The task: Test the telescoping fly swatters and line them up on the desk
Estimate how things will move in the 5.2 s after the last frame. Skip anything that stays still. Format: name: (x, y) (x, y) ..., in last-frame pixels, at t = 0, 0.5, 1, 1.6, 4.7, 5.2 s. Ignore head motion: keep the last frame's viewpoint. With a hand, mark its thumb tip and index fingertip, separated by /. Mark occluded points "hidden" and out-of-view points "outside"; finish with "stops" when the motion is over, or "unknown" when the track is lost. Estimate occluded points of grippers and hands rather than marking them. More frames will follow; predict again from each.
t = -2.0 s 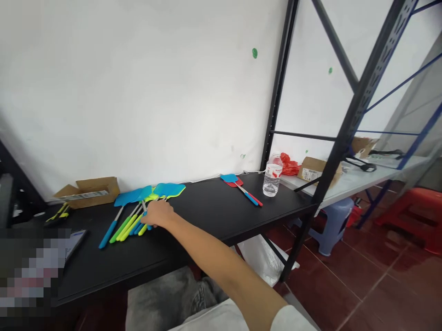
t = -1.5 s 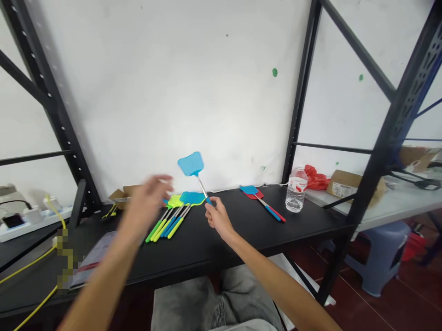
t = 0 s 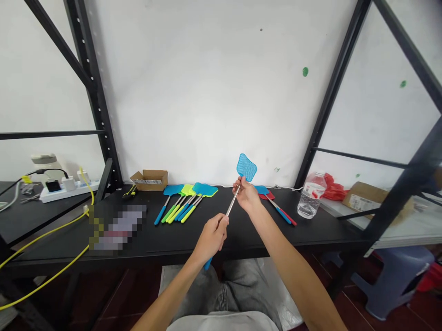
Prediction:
blue telescoping fly swatter: (230, 208) (239, 209) (230, 216) (232, 218) stops
left hand: (229, 217)/(229, 227) (234, 226)/(234, 235) (228, 218)/(230, 231) (231, 220)/(234, 232) (235, 272)/(245, 284) (235, 273)/(242, 287)
right hand: (243, 175)/(241, 178) (256, 172)/(250, 174) (245, 175)/(243, 181) (239, 193)/(235, 199) (234, 187)/(231, 195) (233, 187)/(230, 195)

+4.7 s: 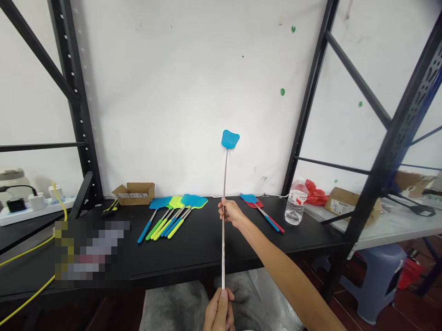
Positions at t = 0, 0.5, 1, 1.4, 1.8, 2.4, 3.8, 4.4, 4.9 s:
blue telescoping fly swatter: (224, 230) (223, 230) (230, 224) (220, 232) (221, 229) (238, 224) (222, 244) (218, 270) (212, 291)
left hand: (224, 289)/(235, 302) (224, 290)/(232, 306) (230, 310)/outside (223, 318)/outside (222, 318)/outside (237, 320)/outside (229, 316)/outside (229, 316)/outside (224, 317)/outside
right hand: (223, 198)/(219, 206) (222, 198)/(218, 206) (234, 173)/(231, 184) (220, 199)/(222, 220) (220, 224)/(222, 249) (242, 178)/(244, 197) (220, 238)/(217, 259) (221, 222)/(220, 242) (210, 269)/(207, 295)

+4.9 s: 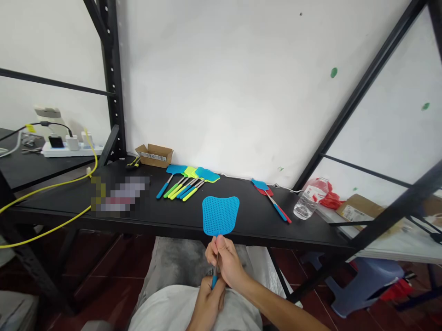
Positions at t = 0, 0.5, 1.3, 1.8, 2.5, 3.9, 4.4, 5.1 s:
blue telescoping fly swatter: (218, 250) (233, 225) (268, 196) (263, 196) stops
blue telescoping fly swatter: (193, 185) (193, 185) (193, 185) (193, 185) (199, 182) (217, 181) (216, 184) (221, 185)
left hand: (225, 272)/(219, 299) (229, 269)/(229, 273) (233, 267)/(233, 271) (206, 188)/(202, 183) (207, 185)/(205, 183) (220, 185)/(217, 183) (218, 186)/(216, 183) (222, 187)/(219, 186)
right hand: (221, 233)/(215, 252) (231, 235)/(223, 243) (260, 200)/(260, 197) (239, 204)/(239, 195) (218, 186)/(221, 183) (231, 175)/(226, 177) (226, 178)/(223, 179) (231, 177)/(231, 180)

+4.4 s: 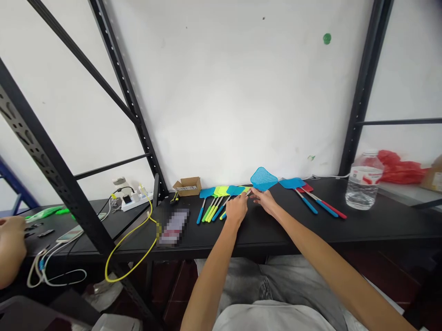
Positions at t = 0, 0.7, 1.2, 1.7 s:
blue telescoping fly swatter: (245, 196) (251, 195) stops
right hand: (252, 188)/(250, 190) (258, 185)/(258, 188) (274, 179)/(274, 182) (274, 177)/(270, 179)

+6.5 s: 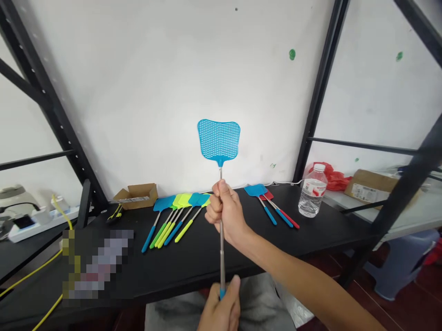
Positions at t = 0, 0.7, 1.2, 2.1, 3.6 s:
blue telescoping fly swatter: (222, 225) (218, 188) (221, 188) (258, 198) (258, 203)
neon yellow telescoping fly swatter: (195, 217) (195, 217) (195, 217) (193, 219) (214, 229)
left hand: (231, 263)/(229, 295) (224, 199)/(222, 212) (227, 201)/(224, 215) (210, 210)/(209, 206) (218, 222)/(220, 227)
right hand: (222, 182)/(219, 199) (217, 176)/(213, 183) (221, 160)/(218, 168) (256, 195)/(256, 195) (216, 202)/(215, 207)

